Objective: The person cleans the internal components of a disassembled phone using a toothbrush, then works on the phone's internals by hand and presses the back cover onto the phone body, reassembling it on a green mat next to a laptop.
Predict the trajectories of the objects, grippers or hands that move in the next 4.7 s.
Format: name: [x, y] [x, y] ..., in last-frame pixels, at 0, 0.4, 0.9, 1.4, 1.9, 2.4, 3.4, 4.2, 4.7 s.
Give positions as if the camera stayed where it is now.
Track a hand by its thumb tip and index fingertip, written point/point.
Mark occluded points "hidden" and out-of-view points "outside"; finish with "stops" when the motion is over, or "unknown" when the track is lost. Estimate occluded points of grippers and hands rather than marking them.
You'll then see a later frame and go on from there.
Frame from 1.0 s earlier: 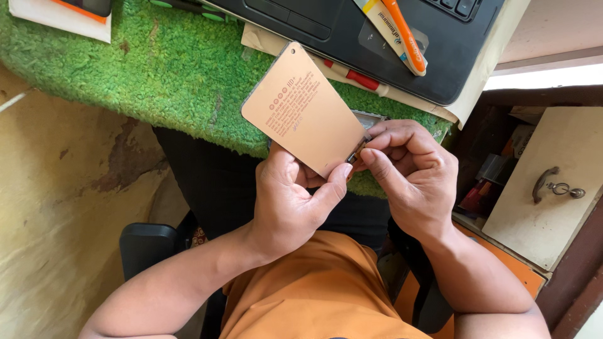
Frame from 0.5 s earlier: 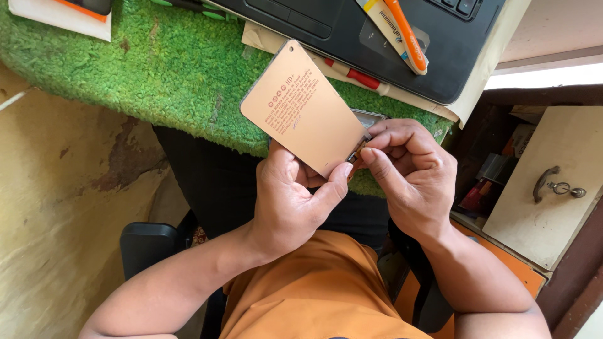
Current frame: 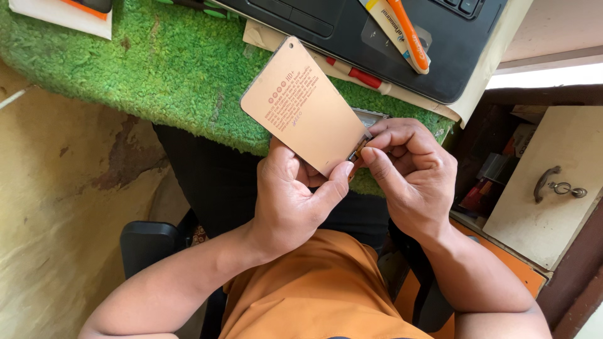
left hand: [347, 168]/[330, 142] [348, 168]/[331, 142] [348, 169]/[332, 143] [347, 168]/[330, 142] [348, 170]/[334, 146] [349, 174]/[334, 145] [351, 176]/[338, 135] [347, 168]/[322, 122] [347, 167]/[321, 121]
right hand: [368, 152]/[372, 147] [367, 152]/[373, 146] [367, 153]/[374, 149] [368, 154]/[374, 150] [366, 154]/[375, 151] [376, 153]/[414, 118] [368, 163]/[378, 127] [363, 176]/[374, 156] [360, 177]/[372, 162]

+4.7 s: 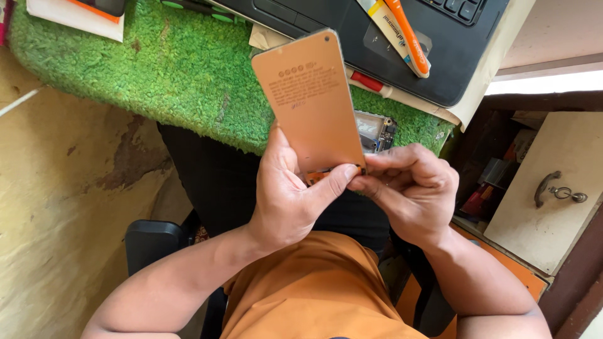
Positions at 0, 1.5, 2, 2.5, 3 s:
copper-backed phone display panel: [310, 105] [337, 107] [340, 104] [343, 109] [396, 58]
left hand: [349, 168]/[323, 123] [337, 183]/[341, 114] [332, 180]/[351, 124] [333, 185]/[354, 137] [282, 136]/[269, 80]
right hand: [361, 180]/[373, 164] [372, 166]/[376, 151] [381, 161]/[379, 141] [372, 172]/[375, 157] [434, 135]/[442, 106]

